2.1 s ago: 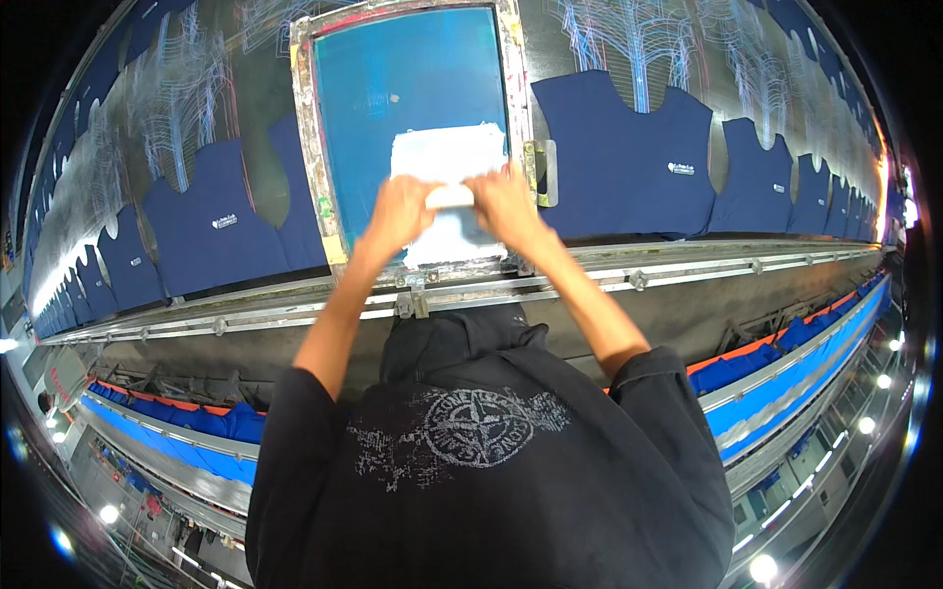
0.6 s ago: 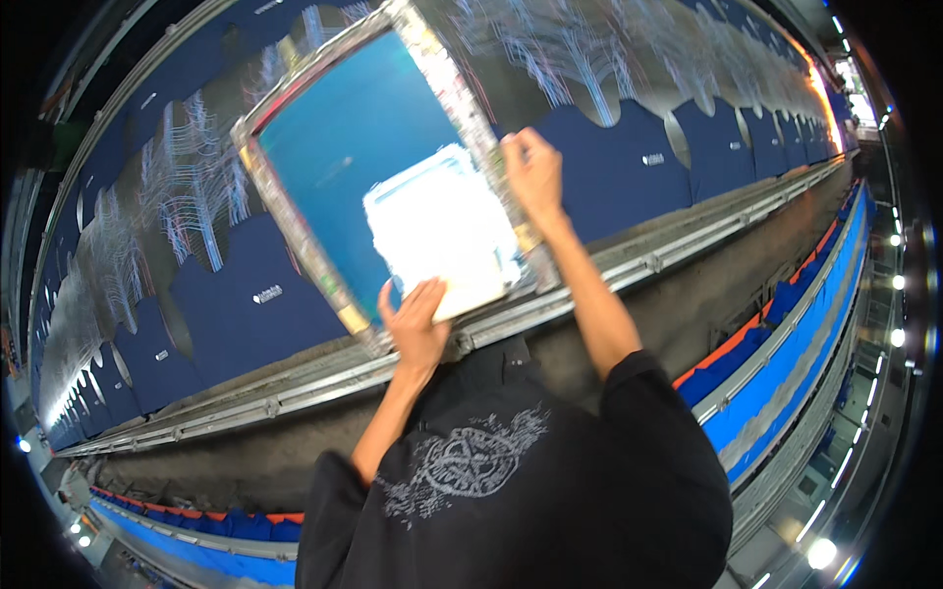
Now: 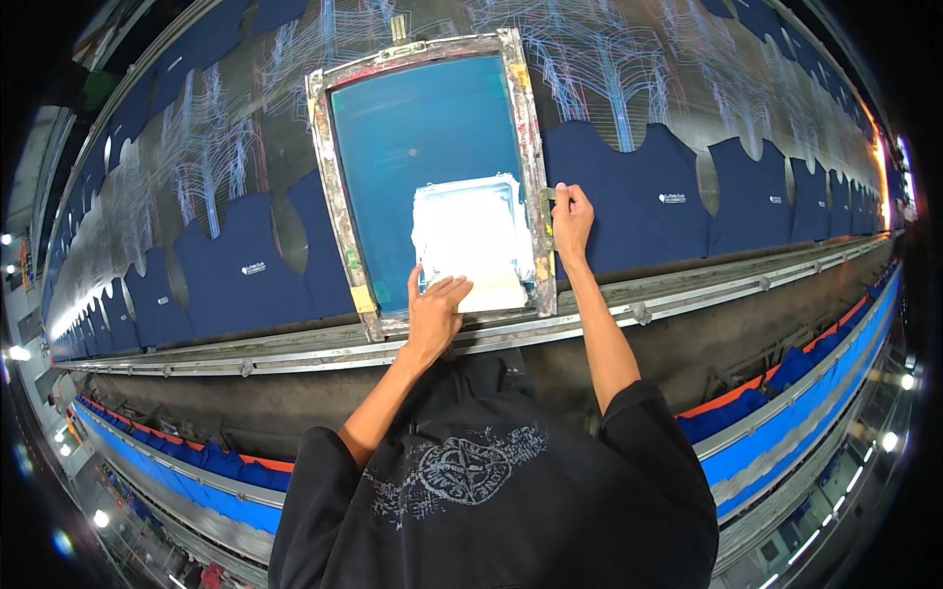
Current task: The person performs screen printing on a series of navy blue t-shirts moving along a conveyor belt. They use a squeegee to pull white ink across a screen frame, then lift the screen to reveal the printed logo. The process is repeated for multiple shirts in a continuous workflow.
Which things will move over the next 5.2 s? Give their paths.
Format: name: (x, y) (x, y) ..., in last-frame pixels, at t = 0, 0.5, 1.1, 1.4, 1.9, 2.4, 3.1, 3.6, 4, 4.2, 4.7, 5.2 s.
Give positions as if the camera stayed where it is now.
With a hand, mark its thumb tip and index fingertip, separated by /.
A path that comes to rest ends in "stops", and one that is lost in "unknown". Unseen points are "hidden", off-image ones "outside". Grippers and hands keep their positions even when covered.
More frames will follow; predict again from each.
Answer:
screen printing frame with blue mesh: (433, 180) (435, 185) (529, 153) (539, 154) (541, 158) (524, 163) (437, 180) (429, 184) stops
wooden squeegee: (486, 296) (485, 290) (505, 279) (482, 281) (489, 283) (484, 281) (489, 271) (470, 249) (474, 259) (486, 322) (484, 205) (486, 218)
left hand: (454, 311)/(471, 284) (452, 304)/(470, 281) (494, 297)/(499, 294) (476, 296)/(483, 294) (482, 300)/(490, 293) (477, 306)/(479, 301) (455, 287)/(471, 271) (455, 258)/(459, 239) (449, 272)/(465, 247) (460, 339)/(476, 311) (461, 223)/(470, 210) (462, 234)/(470, 224)
right hand: (561, 187)/(560, 205) (558, 185)/(556, 203) (641, 182)/(636, 197) (636, 171)/(638, 199) (638, 177)/(639, 202) (628, 174)/(634, 206) (559, 181)/(562, 188) (534, 171)/(547, 155) (499, 265)/(486, 251) (509, 328)/(494, 309) (504, 206)/(496, 197) (504, 221)/(496, 213)

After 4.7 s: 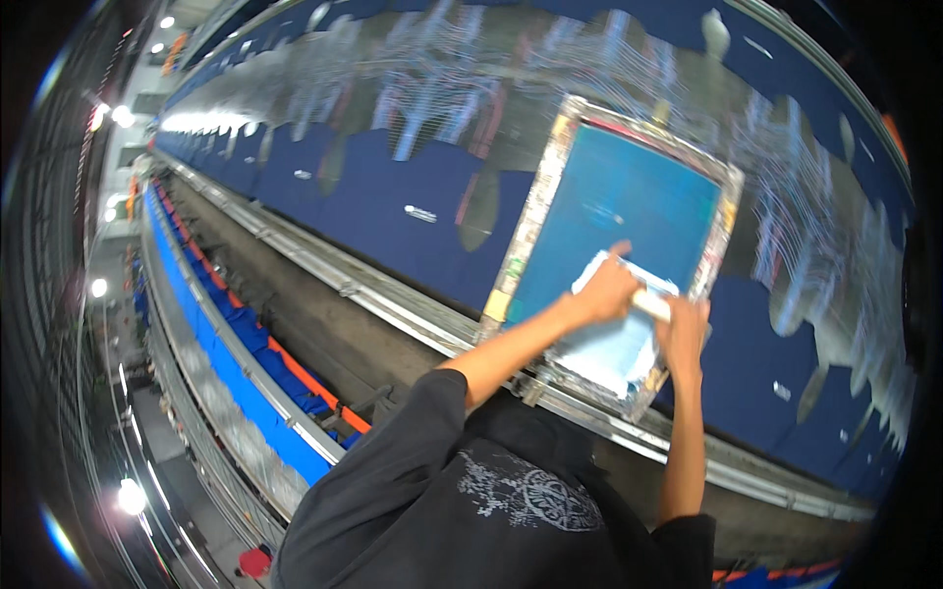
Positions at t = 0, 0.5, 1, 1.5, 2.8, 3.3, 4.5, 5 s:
screen printing frame with blue mesh: (616, 250) (616, 250) (616, 250) (616, 250) (630, 256) (520, 183) (342, 360) (329, 388)
wooden squeegee: (648, 302) (643, 314) (617, 333) (631, 302) (556, 370) (368, 251) (304, 421) (324, 463)
left hand: (620, 303)/(633, 297) (615, 313)/(627, 309) (593, 328)/(615, 321) (611, 302)/(625, 294) (539, 374)/(548, 343) (347, 253)/(386, 240) (310, 423)/(314, 415) (325, 441)/(329, 430)
right hand: (663, 314)/(663, 303) (655, 327)/(654, 316) (634, 346)/(631, 335) (646, 316)/(643, 312) (727, 330)/(715, 349) (625, 368)/(656, 356) (460, 427)/(471, 399) (398, 420)/(418, 412)

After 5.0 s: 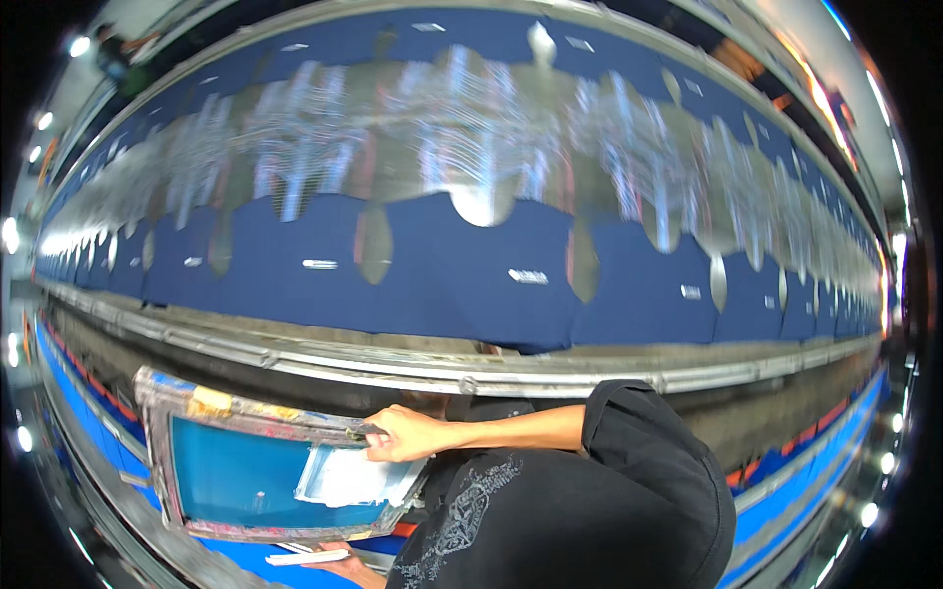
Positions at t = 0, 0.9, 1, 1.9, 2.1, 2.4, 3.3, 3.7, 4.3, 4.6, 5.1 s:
screen printing frame with blue mesh: (280, 468) (235, 429) (223, 431) (113, 431) (102, 411) (84, 413) (57, 384) (52, 392) (44, 368) (39, 375) (35, 375)
wooden squeegee: (306, 557) (284, 499) (267, 498) (150, 476) (129, 457) (108, 452) (69, 413) (66, 413) (53, 394) (47, 395) (44, 392)
left hand: (296, 533)/(294, 522) (279, 514)/(277, 498) (261, 512)/(262, 493) (148, 485)/(151, 476) (126, 467)/(128, 458) (106, 460)/(109, 452) (65, 417)/(71, 414) (64, 419)/(68, 416) (51, 398)/(54, 397) (46, 399)/(49, 398) (43, 396)/(45, 393)
right hand: (368, 456)/(384, 442) (265, 369)/(291, 374) (249, 371)/(271, 378) (96, 382)/(103, 382) (93, 369)/(98, 366) (74, 370)/(77, 369) (51, 353)/(54, 351) (42, 362)/(44, 360) (38, 346)/(39, 347) (33, 350)/(35, 349) (28, 351)/(29, 350)

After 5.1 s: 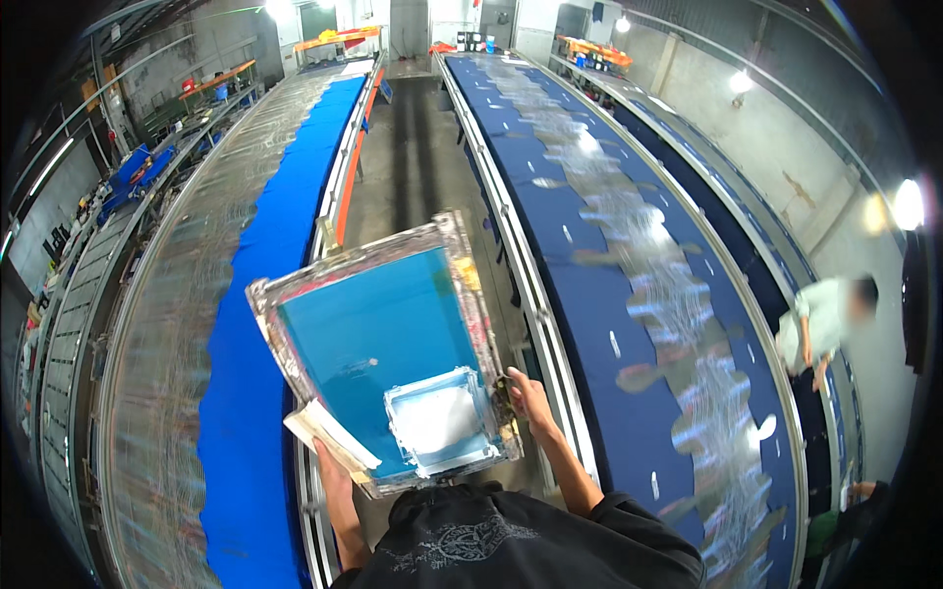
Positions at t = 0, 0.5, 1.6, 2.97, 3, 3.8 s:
screen printing frame with blue mesh: (383, 361) (435, 225) (416, 110) (403, 68) (401, 67) (410, 58)
wooden squeegee: (332, 439) (373, 266) (381, 128) (384, 82) (383, 81) (392, 66)
left hand: (312, 442)/(324, 429) (365, 258)/(365, 264) (375, 123)/(378, 130) (381, 78)/(382, 83) (380, 78)/(382, 82) (390, 63)/(391, 67)
right hand: (512, 370)/(522, 396) (511, 250)/(512, 270) (460, 114)/(458, 123) (432, 66)/(430, 70) (430, 66)/(428, 69) (432, 59)/(430, 62)

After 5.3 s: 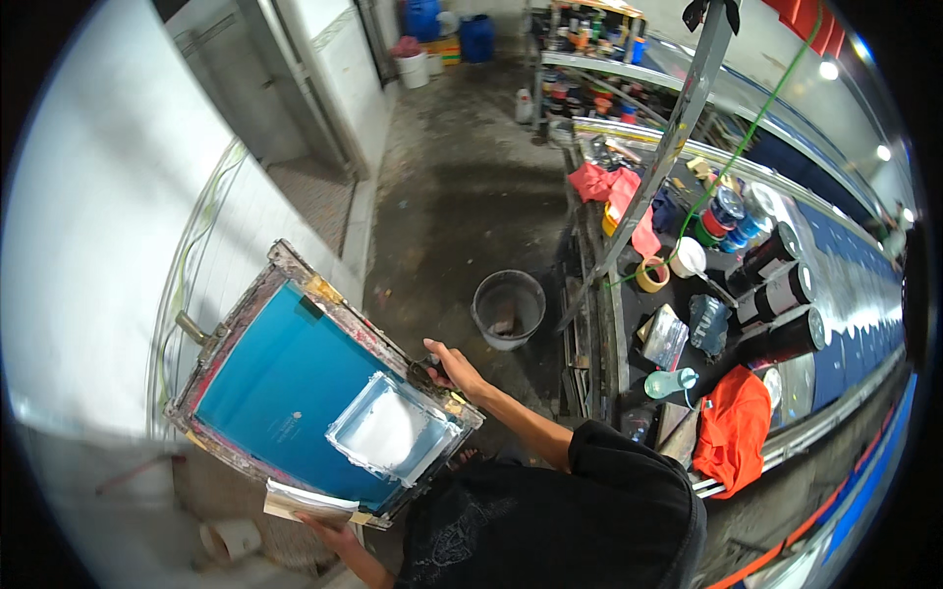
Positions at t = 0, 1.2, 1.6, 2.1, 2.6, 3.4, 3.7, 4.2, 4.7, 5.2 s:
screen printing frame with blue mesh: (317, 395) (459, 71) (551, 53) (647, 82) (717, 101) (811, 228) (813, 240) (818, 248) stops
wooden squeegee: (311, 505) (389, 106) (482, 62) (598, 66) (672, 84) (818, 201) (825, 225) (826, 235) (832, 231) (810, 220)
left hand: (330, 512)/(297, 513) (391, 115)/(380, 95) (482, 60)/(478, 58) (596, 54)/(598, 66) (671, 77)/(673, 84) (821, 192)/(821, 216) (829, 221)/(824, 232) (832, 233)/(825, 240) (832, 227)/(829, 233) (811, 219)/(811, 224)
right hand: (430, 341)/(433, 374) (515, 84)/(505, 98) (588, 76)/(576, 83) (662, 108)/(647, 109) (734, 120)/(732, 126) (782, 197)/(777, 207) (796, 214)/(788, 220) (806, 232)/(803, 231) (801, 235)/(797, 233) (815, 229)/(813, 235)

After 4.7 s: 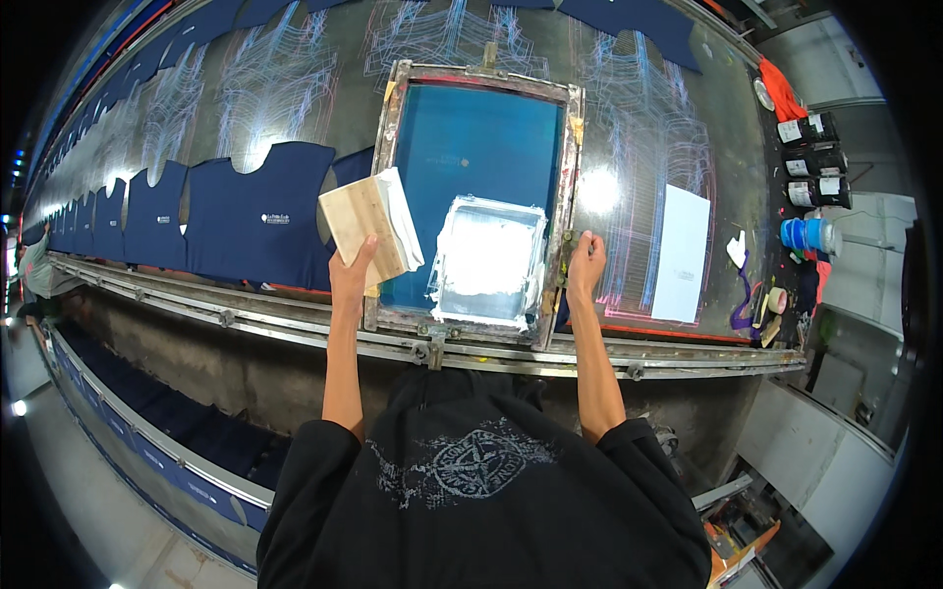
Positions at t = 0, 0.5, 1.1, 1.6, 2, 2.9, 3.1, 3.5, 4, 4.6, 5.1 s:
screen printing frame with blue mesh: (471, 199) (474, 201) (474, 201) (474, 201) (474, 201) (292, 192) (273, 191) (273, 191) (273, 191) (227, 189) (175, 199)
wooden squeegee: (371, 228) (491, 273) (492, 283) (489, 295) (496, 251) (281, 277) (280, 230) (269, 261) (269, 262) (227, 273) (166, 258)
left hand: (374, 237)/(371, 230) (484, 278)/(483, 265) (472, 285)/(485, 282) (474, 292)/(488, 286) (475, 259)/(493, 246) (262, 282)/(277, 270) (266, 237)/(275, 225) (262, 261)/(269, 255) (260, 264)/(271, 258) (213, 283)/(221, 265) (157, 268)/(161, 255)
right hand: (587, 232)/(578, 245) (570, 225)/(585, 213) (514, 281)/(507, 283) (509, 298)/(508, 283) (590, 218)/(582, 233) (354, 195)/(361, 205) (294, 181)/(306, 177) (278, 261)/(275, 259) (264, 266)/(269, 247) (282, 191)/(283, 206) (198, 200)/(206, 208)

